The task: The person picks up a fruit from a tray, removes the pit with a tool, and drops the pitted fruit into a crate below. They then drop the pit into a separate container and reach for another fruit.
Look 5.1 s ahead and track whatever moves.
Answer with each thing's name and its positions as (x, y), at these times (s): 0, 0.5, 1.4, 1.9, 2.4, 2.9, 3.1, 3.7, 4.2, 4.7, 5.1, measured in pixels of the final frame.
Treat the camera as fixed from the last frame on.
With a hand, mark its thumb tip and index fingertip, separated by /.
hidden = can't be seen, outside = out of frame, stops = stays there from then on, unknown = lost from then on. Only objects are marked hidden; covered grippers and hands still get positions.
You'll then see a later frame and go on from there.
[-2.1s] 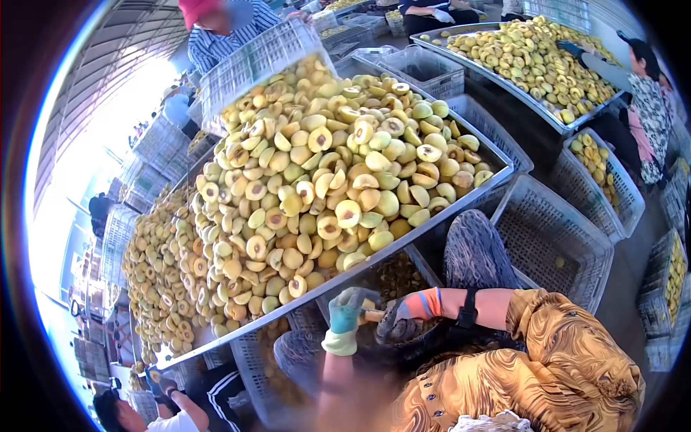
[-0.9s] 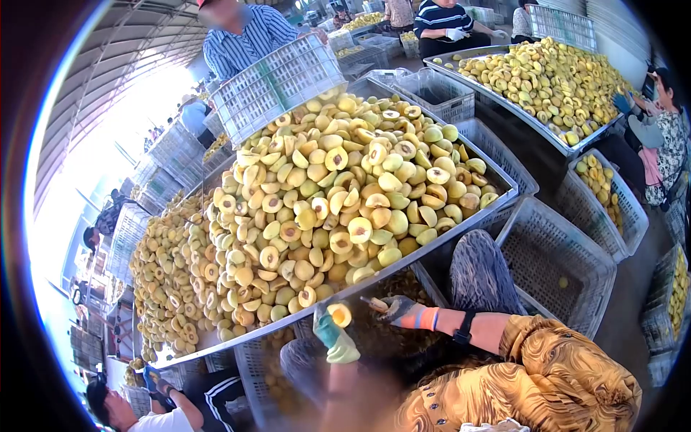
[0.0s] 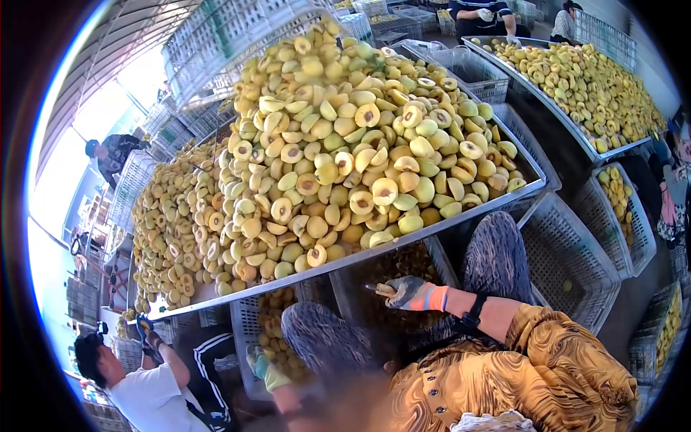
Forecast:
wooden-handled pitting tool: (382, 289) (385, 274) (427, 233) (417, 235) (390, 264) (385, 279) (390, 284) (388, 284) (394, 272) (398, 258) (400, 270)
yellow peach half: (384, 191) (384, 191) (385, 191) (386, 242) (371, 279) (371, 277) (373, 277) (380, 279) hidden hidden hidden
left hand: (266, 350)/(261, 347) (293, 278)/(294, 264) (394, 208)/(377, 185) (395, 246)/(389, 211) (364, 269)/(371, 263) (364, 261)/(369, 265) (375, 264)/(374, 262) (373, 259)/(381, 263) (301, 275)/(311, 269) (290, 267)/(277, 260) (372, 206)/(358, 190)
right hand: (388, 304)/(385, 295) (383, 289)/(383, 286) (416, 250)/(412, 247) (406, 249)/(400, 242) (385, 277)/(379, 266) (384, 293)/(382, 288) (388, 299)/(390, 302) (395, 303)/(393, 311) (396, 288)/(398, 292) (400, 274)/(389, 263) (400, 285)/(397, 284)

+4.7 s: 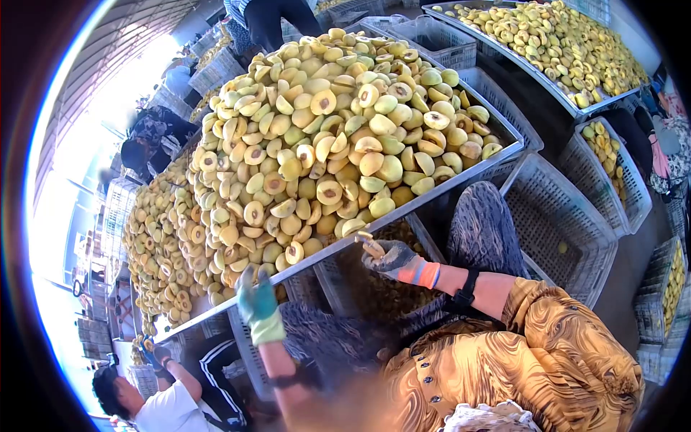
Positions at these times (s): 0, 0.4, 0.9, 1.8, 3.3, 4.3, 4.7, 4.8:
wooden-handled pitting tool: (370, 245) (377, 256) (366, 245) (371, 270) (369, 274) (389, 202) (366, 238) (361, 242)
yellow peach half: (329, 192) (332, 192) (349, 246) (348, 266) (311, 275) hidden hidden hidden
yellow peach half: hidden hidden hidden hidden hidden (358, 195) (349, 245) (343, 254)
left hand: (265, 271)/(252, 266) (338, 195)/(321, 181) (346, 240)/(345, 229) (358, 251)/(356, 246) (288, 261)/(296, 257) (365, 204)/(350, 192) (342, 236)/(354, 233) (327, 241)/(344, 239)
right hand: (374, 262)/(361, 251) (378, 272)/(376, 270) (367, 261)/(361, 251) (379, 289)/(379, 296) (381, 286)/(377, 279) (388, 218)/(382, 207) (359, 256)/(361, 247) (356, 261)/(355, 252)

